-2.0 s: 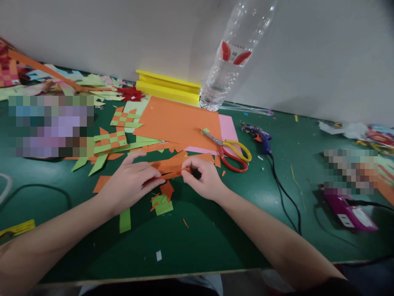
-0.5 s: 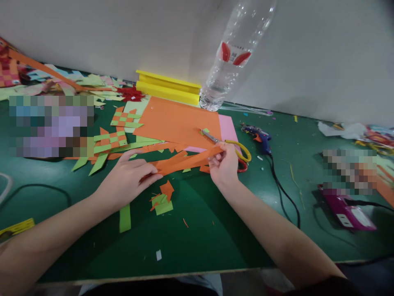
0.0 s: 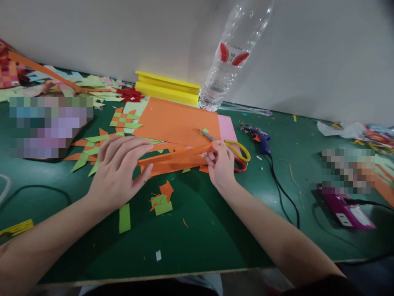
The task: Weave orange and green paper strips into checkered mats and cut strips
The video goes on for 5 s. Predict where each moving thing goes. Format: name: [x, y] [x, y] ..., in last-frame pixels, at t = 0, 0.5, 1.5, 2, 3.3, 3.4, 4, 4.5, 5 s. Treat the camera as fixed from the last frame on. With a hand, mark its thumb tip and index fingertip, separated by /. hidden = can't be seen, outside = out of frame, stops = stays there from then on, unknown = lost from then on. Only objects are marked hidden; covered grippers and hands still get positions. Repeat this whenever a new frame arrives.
long folded orange paper strip: [175, 156] [165, 168] [168, 182] [169, 182] [168, 178] [168, 178] [169, 181] [169, 179] [169, 183]
left hand: [151, 164]/[154, 150] [162, 175]/[164, 165] [165, 181]/[161, 185] [165, 181]/[161, 185] [164, 180]/[159, 183] [164, 179]/[159, 182] [165, 181]/[159, 187] stops
right hand: [213, 144]/[216, 152] [179, 173]/[178, 175] [172, 184]/[170, 185] [171, 184]/[171, 185] [170, 181]/[173, 183] [171, 180]/[176, 182] [170, 183]/[177, 187] [172, 182]/[179, 185] [170, 185]/[171, 186]

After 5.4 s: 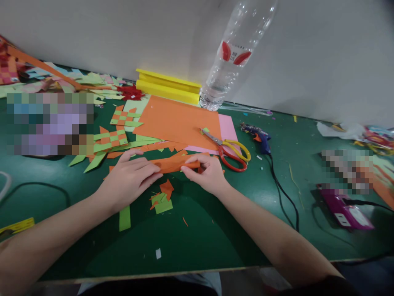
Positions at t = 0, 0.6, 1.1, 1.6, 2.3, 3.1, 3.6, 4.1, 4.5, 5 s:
long folded orange paper strip: [172, 165] [185, 156] [195, 171] [193, 163] [207, 182] [207, 171] [207, 170] [211, 173] stops
left hand: [161, 174]/[158, 175] [159, 173]/[156, 174] [166, 182]/[167, 180] [163, 171]/[158, 175] [167, 180]/[161, 185] [168, 177]/[159, 180] [167, 176]/[160, 180] [167, 180]/[163, 183] stops
right hand: [182, 168]/[185, 170] [203, 145]/[209, 156] [174, 183]/[176, 182] [178, 170]/[182, 173] [166, 187]/[168, 187] [174, 174]/[176, 180] [172, 177]/[175, 179] [171, 180]/[172, 183] [172, 178]/[175, 182] [172, 180]/[175, 181]

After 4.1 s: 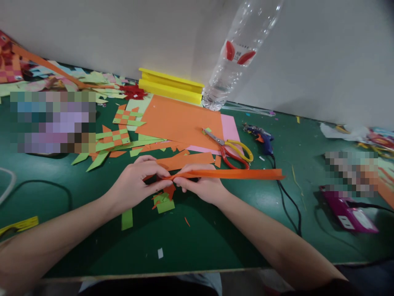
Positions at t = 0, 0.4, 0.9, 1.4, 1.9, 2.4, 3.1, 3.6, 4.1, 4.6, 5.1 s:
long folded orange paper strip: [214, 173] [215, 173] [214, 172] [214, 170] [214, 171] [213, 174] [203, 162] [201, 162] [205, 164] [202, 161] [200, 160]
left hand: [170, 180]/[166, 183] [170, 180]/[166, 182] [170, 178]/[166, 183] [170, 179]/[165, 184] [169, 179]/[164, 185] [166, 179]/[161, 185] [164, 176]/[156, 185] [161, 174]/[154, 182] [170, 177]/[165, 179] [170, 175]/[160, 185] [169, 175]/[160, 182]
right hand: [174, 180]/[175, 183] [175, 178]/[178, 182] [175, 180]/[178, 181] [175, 179]/[178, 181] [174, 178]/[179, 184] [174, 178]/[176, 185] [179, 170]/[182, 175] [180, 168]/[183, 173] [178, 172]/[178, 177] [179, 171]/[179, 173] [177, 171]/[180, 173]

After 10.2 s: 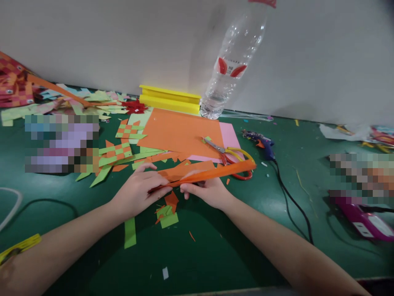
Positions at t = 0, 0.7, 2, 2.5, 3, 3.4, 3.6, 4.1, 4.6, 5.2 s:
long folded orange paper strip: [203, 176] [200, 175] [199, 171] [197, 168] [196, 172] [198, 171] [198, 171] [198, 170] [199, 173] [200, 173]
right hand: [180, 187]/[182, 188] [179, 185]/[182, 188] [183, 177]/[186, 184] [182, 177]/[185, 181] [183, 179]/[185, 182] [185, 179]/[187, 182] stops

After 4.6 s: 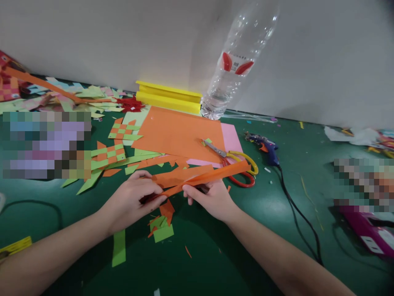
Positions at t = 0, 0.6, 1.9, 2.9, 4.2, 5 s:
long folded orange paper strip: [198, 180] [198, 181] [197, 182] [194, 179] [191, 176] [188, 173]
right hand: [184, 188]/[187, 189] [183, 188]/[187, 191] [182, 190]/[185, 192] [184, 186]/[187, 191] [192, 173]/[190, 186] [216, 158]/[213, 174]

